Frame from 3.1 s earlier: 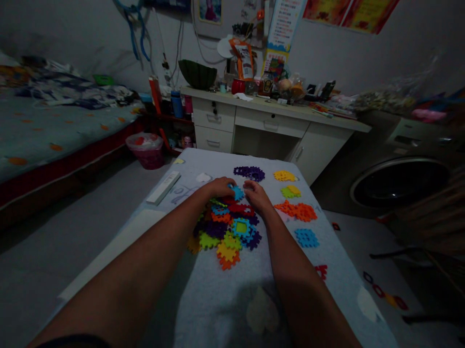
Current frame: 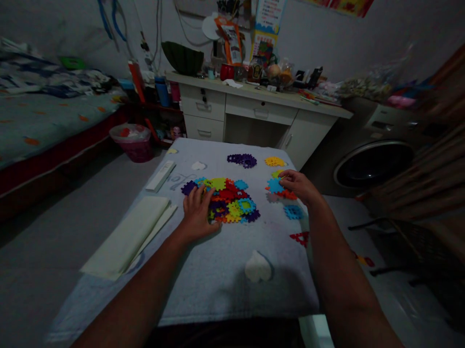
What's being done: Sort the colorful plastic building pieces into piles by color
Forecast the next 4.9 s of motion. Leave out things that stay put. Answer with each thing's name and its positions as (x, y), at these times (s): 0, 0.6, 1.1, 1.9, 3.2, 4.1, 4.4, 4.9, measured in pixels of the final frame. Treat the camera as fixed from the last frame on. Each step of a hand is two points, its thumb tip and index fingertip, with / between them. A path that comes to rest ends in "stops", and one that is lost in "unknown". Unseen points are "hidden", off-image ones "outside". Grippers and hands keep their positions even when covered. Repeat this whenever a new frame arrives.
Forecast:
light blue gear piece: (275, 185) (295, 208) (294, 210) (294, 210) (294, 210) (294, 210) (294, 210) hidden
light blue square frame piece: (246, 206) (246, 206) (246, 206) (251, 202) (302, 209) stops
lime green square piece: hidden hidden hidden hidden (245, 201) (245, 201) (246, 202) (261, 193)
left hand: (220, 222)/(214, 190) (230, 222)/(225, 194) (228, 212)/(222, 191) (228, 214)/(222, 190) (203, 195)/(200, 187) (207, 196)/(204, 188) (209, 199)/(206, 188) (209, 199)/(205, 188)
right hand: (279, 183)/(279, 178) (298, 205)/(297, 204) (301, 202)/(300, 201) (250, 207)/(249, 200) (301, 209)/(304, 207) (246, 212)/(245, 199) (248, 210)/(245, 202) (266, 193)/(262, 190)

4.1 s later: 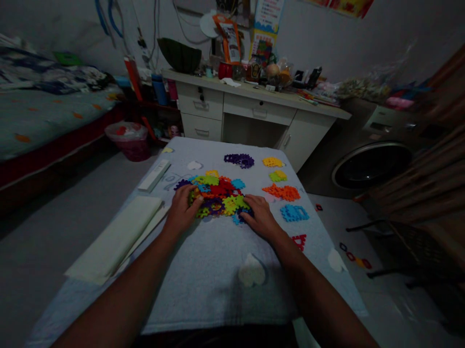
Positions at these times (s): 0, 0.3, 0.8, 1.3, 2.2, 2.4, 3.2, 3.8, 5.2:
lime green square piece: (239, 202) (242, 203) (257, 194) (275, 172) (276, 175) stops
small yellow piece: hidden hidden hidden hidden (281, 172) (280, 170) (277, 162) stops
light blue square frame piece: hidden hidden (247, 205) (247, 205) (247, 205) (247, 205) (247, 205) (247, 205) (284, 206)
right hand: (242, 214)/(241, 200) (243, 211)/(241, 203) (262, 194)/(258, 191) (280, 174)/(281, 172) (281, 178)/(281, 171) unknown

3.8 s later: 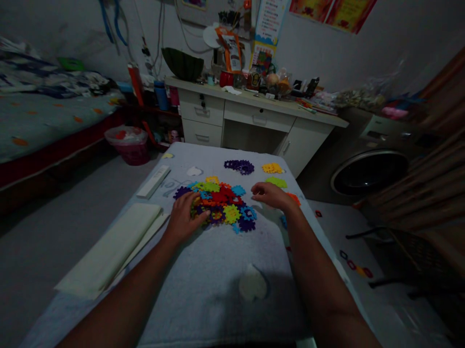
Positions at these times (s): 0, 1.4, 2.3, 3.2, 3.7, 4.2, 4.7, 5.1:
light blue square frame piece: (248, 214) (285, 214) (284, 217) (287, 220) stops
dark purple gear piece: (246, 223) (246, 223) (246, 223) (244, 209) (243, 178) (237, 168) stops
right hand: (254, 198)/(252, 193) (284, 210)/(283, 211) (285, 210)/(283, 211) (249, 212)/(248, 216) (248, 179)/(244, 178) (239, 169)/(239, 164) (242, 184)/(241, 180) (238, 192)/(238, 187)

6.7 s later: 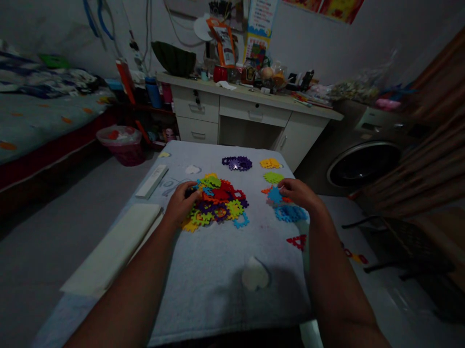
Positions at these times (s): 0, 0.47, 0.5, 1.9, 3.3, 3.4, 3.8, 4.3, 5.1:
light blue solid square piece: (275, 195) (296, 207) (296, 207) (295, 211) (295, 211) (295, 211) (295, 211) (295, 211) hidden
light blue square frame piece: (240, 219) (240, 219) (240, 219) (242, 224) (281, 212) stops
lime green gear piece: (235, 208) (235, 208) (235, 208) (235, 208) (235, 208) (235, 208) (235, 208) (241, 205) (273, 177)
right hand: (280, 191)/(277, 190) (303, 207)/(300, 203) (303, 208)/(300, 204) (248, 227)/(242, 224) (288, 220)/(282, 215) (287, 219)/(282, 213) (240, 218)/(238, 202) (239, 213)/(238, 198) (280, 176)/(282, 175)

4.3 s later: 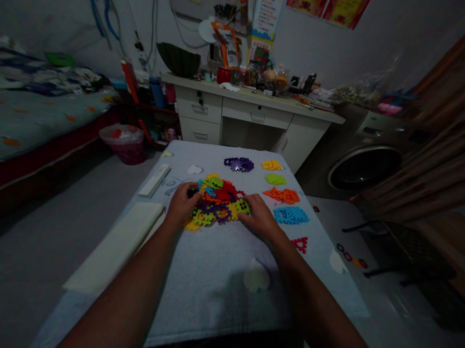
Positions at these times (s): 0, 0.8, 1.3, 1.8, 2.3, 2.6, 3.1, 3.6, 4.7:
lime green gear piece: (242, 206) (275, 179) stops
red square frame piece: (230, 189) (230, 189) (230, 189) (229, 188) (254, 181) (263, 180) (276, 192) (308, 232) (303, 238)
right hand: (240, 214)/(240, 199) (281, 178)/(284, 177) (261, 176)/(261, 172) (233, 193)/(230, 190) (257, 180)/(253, 174) (265, 178)/(263, 175) (274, 186)/(272, 185) (307, 229)/(304, 229) (243, 203)/(237, 200)

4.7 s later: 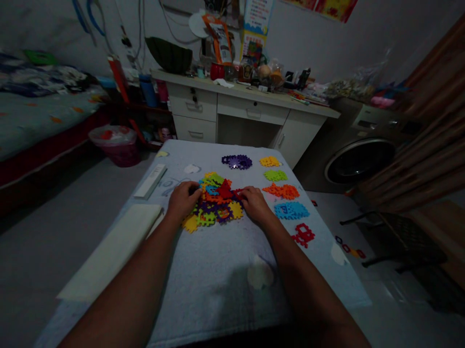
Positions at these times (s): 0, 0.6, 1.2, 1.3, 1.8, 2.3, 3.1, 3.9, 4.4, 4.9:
red square frame piece: (238, 195) (265, 207) (295, 238) stops
dark purple gear piece: (243, 202) (243, 202) (243, 202) (243, 202) (243, 202) (241, 201) (244, 169) stops
right hand: (243, 201)/(237, 198) (269, 199)/(265, 197) (297, 229)/(295, 233) (299, 229)/(296, 233) (284, 212)/(280, 212) (250, 210)/(238, 194) (243, 174)/(245, 171) (245, 171)/(243, 166) (216, 184)/(215, 176) (216, 182)/(215, 167)

